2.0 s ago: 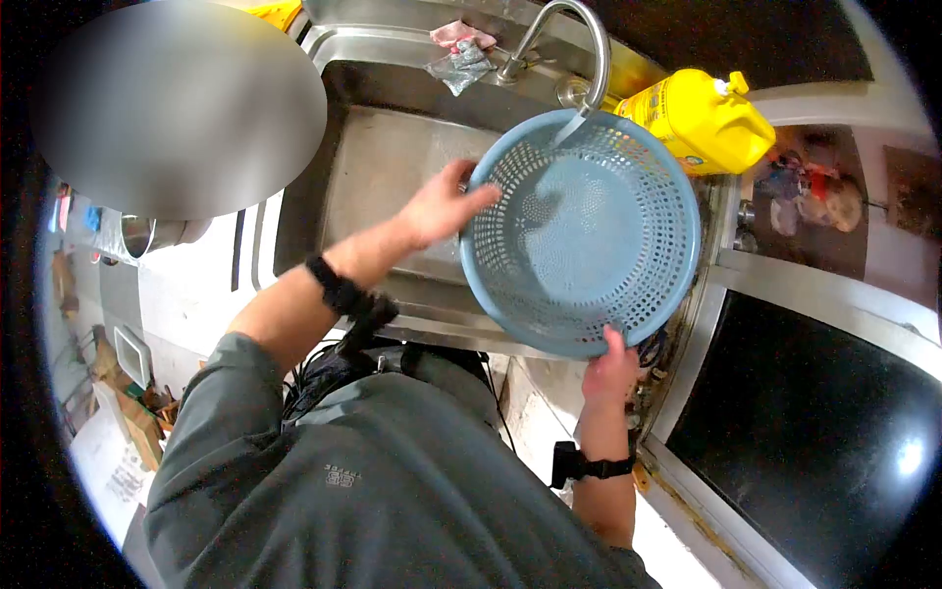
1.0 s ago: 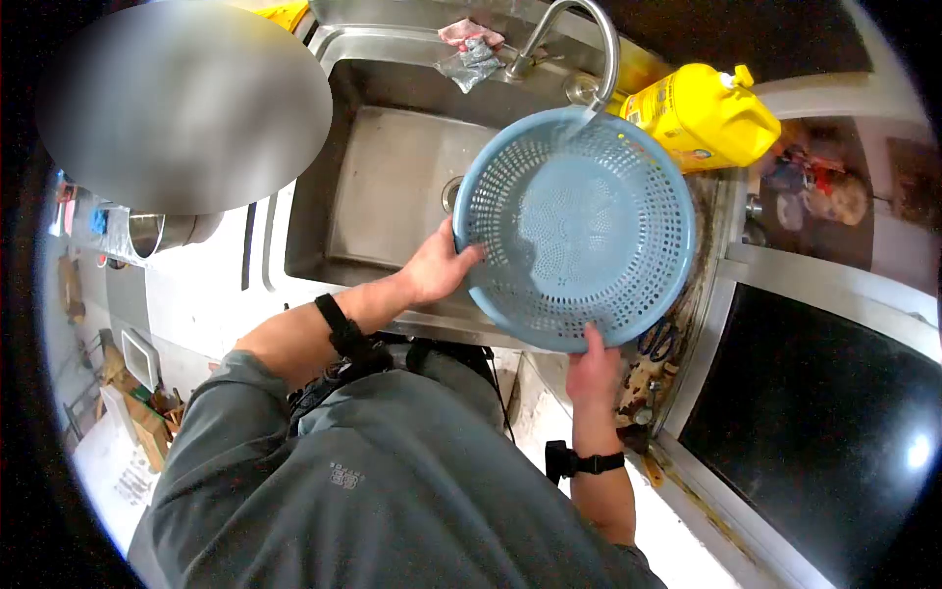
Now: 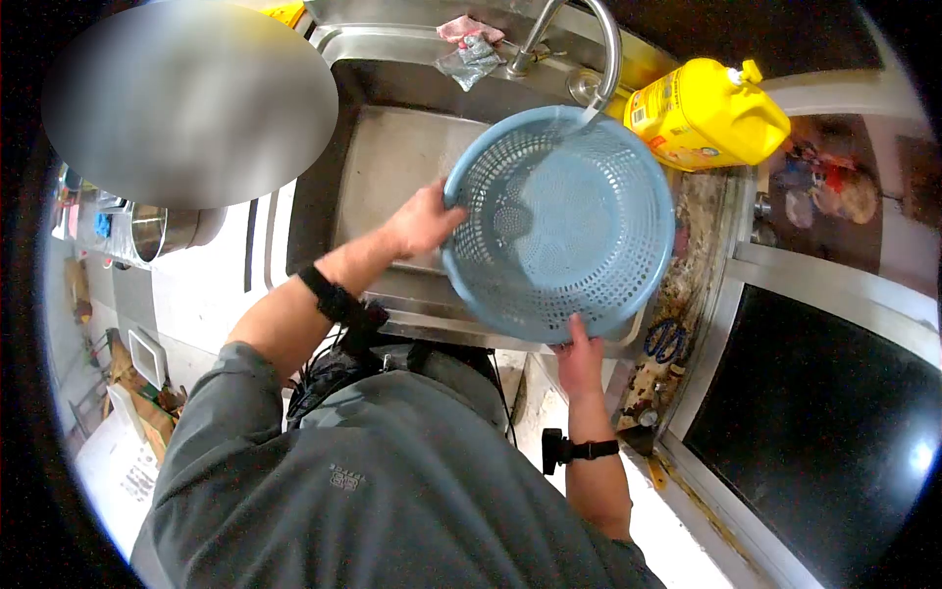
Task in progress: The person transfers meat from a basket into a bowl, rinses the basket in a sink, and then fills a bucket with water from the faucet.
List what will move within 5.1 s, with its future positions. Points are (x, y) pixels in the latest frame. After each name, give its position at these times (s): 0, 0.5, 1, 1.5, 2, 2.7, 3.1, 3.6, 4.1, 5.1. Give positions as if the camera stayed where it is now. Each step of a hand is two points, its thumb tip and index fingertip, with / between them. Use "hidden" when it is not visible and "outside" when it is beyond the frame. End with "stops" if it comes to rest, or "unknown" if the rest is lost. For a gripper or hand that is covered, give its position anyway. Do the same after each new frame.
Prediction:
blue plastic colander basket: (558, 224) (573, 221) (556, 228) (581, 205) (602, 205) (570, 206) (569, 223) (561, 224) (571, 215) (493, 182)
left hand: (464, 207)/(459, 188) (500, 174)/(489, 149) (468, 179)/(469, 156) (485, 216)/(479, 195) (517, 169)/(510, 145) (502, 139)/(499, 128) (511, 104)/(529, 90) (525, 73)/(555, 60) (491, 88)/(510, 68) (264, 301)/(264, 279)
right hand: (579, 315)/(581, 302) (579, 314)/(593, 297) (601, 309)/(607, 294) (586, 300)/(600, 281) (594, 295)/(607, 280) (589, 301)/(593, 285) (605, 294)/(612, 285) (606, 281)/(615, 272) (616, 274)/(636, 248) (566, 210)/(566, 171)

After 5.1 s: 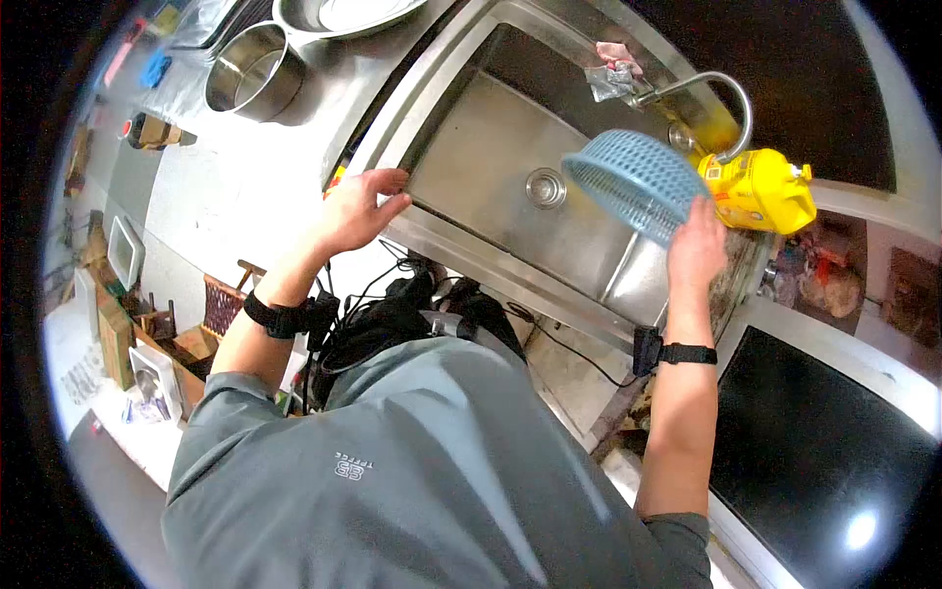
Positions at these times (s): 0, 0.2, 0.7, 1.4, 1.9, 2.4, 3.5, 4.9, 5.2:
blue plastic colander basket: (639, 183) (600, 192) (596, 226) (539, 255) (243, 163) (203, 470) (290, 531) hidden hidden
left hand: (406, 195)/(405, 175) (389, 203)/(384, 182) (361, 306)/(350, 287) (293, 378)/(284, 362) (218, 398)/(224, 382) (241, 491)/(241, 481) (275, 521)/(284, 510) (115, 275)/(112, 258) (111, 293)/(113, 278)
right hand: (686, 221)/(695, 195) (649, 239)/(654, 215) (645, 262)/(652, 241) (495, 233)/(502, 212) (323, 206)/(332, 196) (178, 362)/(186, 356) (197, 300)/(203, 298) (390, 331)/(393, 341) (397, 368)/(388, 379)

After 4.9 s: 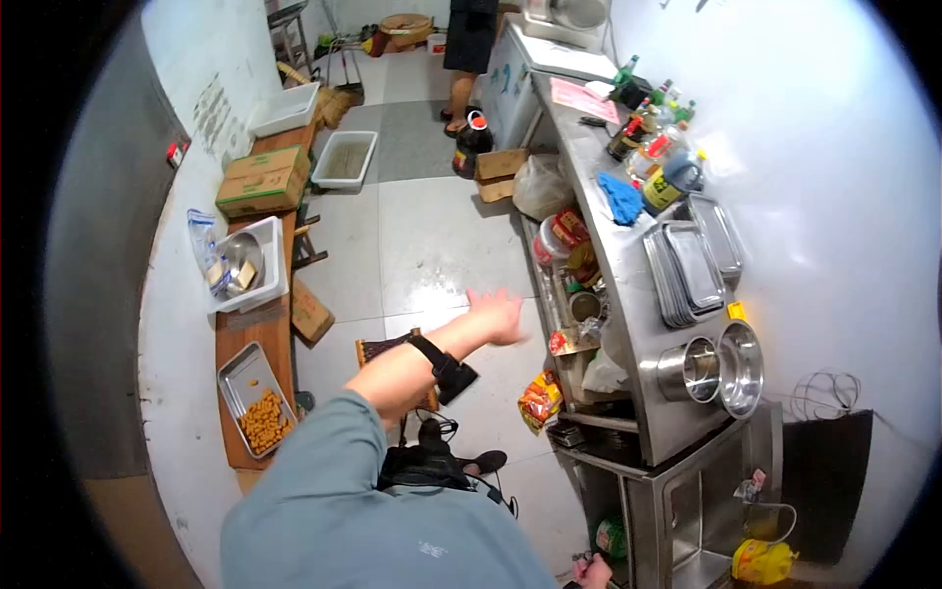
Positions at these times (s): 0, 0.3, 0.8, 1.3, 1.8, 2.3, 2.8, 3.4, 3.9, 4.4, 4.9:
left hand: (532, 328)/(525, 298) (522, 336)/(514, 315) (530, 349)/(519, 325) (556, 357)/(547, 334) (576, 364)/(571, 341) (533, 352)/(525, 330) (544, 326)/(536, 305) (646, 331)/(640, 312) (654, 275)/(652, 265) (681, 275)/(677, 270) (681, 351)/(678, 335)
right hand: (594, 554)/(587, 559) (575, 574)/(565, 577) (586, 550)/(579, 551) (584, 555)/(578, 554) (590, 554)/(583, 555) (584, 542)/(582, 541) (633, 508)/(626, 509) (566, 540)/(562, 539) (673, 446)/(664, 448) (652, 473)/(643, 480) (613, 536)/(606, 537)

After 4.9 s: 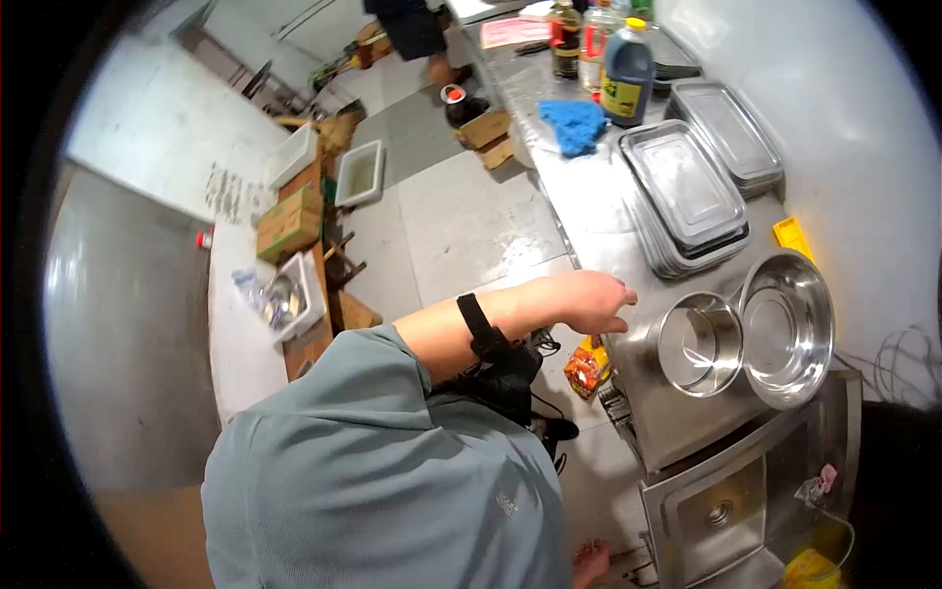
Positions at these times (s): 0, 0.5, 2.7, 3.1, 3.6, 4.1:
left hand: (622, 327)/(628, 298) (544, 390)/(553, 360) (558, 429)/(574, 404) (585, 452)/(603, 431) (656, 504)/(665, 485) (705, 534)/(713, 515)
right hand: (606, 541)/(598, 540) (636, 558)/(625, 563) outside/(586, 588) outside outside (729, 583)/outside

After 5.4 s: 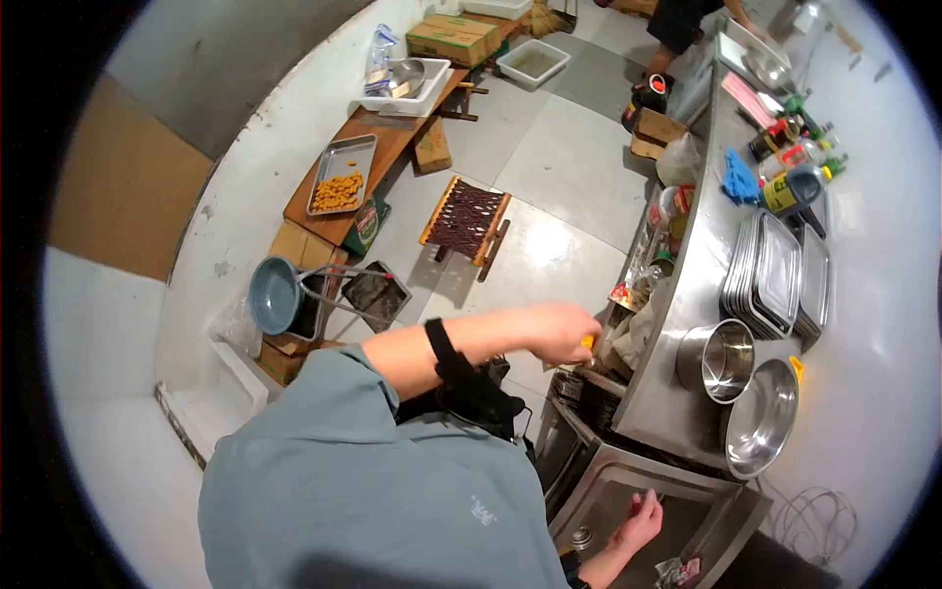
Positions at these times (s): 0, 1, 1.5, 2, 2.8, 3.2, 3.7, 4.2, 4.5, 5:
left hand: (586, 354)/(590, 331) (310, 227)/(309, 238) (304, 256)/(306, 264) (400, 236)/(398, 246) (387, 130)/(394, 133) (380, 105)/(384, 113) (406, 102)/(411, 108) (437, 111)/(443, 115) (456, 137)/(463, 139) (436, 115)/(440, 119)
right hand: (652, 493)/(649, 489) (665, 232)/(665, 244) (661, 196)/(662, 203) (666, 131)/(666, 138) (636, 82)/(641, 83) (595, 22)/(598, 26) (599, 54)/(604, 54) (540, 9)/(543, 11) (539, 11)/(543, 15) (550, 17)/(553, 21)

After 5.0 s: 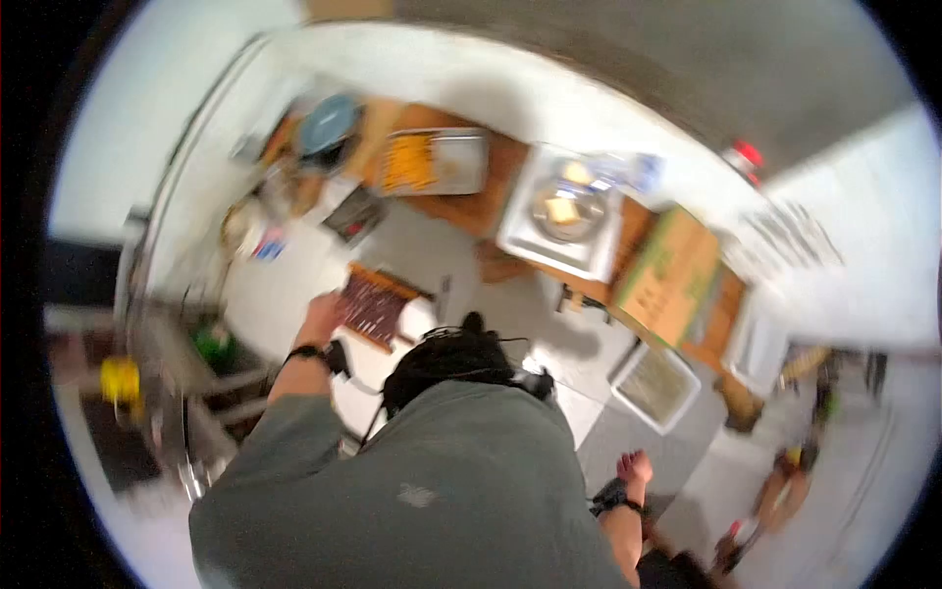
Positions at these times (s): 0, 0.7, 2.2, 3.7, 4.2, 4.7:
left hand: (341, 291)/(342, 296) (389, 249)/(386, 255) (609, 310)/(600, 319) (822, 450)/(816, 448) (838, 438)/(833, 439) (854, 429)/(850, 429)
right hand: (640, 446)/(633, 448) (604, 492)/(597, 496) (610, 556)/(607, 555) (773, 558)/(772, 558) (788, 554)/(786, 555) (789, 540)/(788, 542)

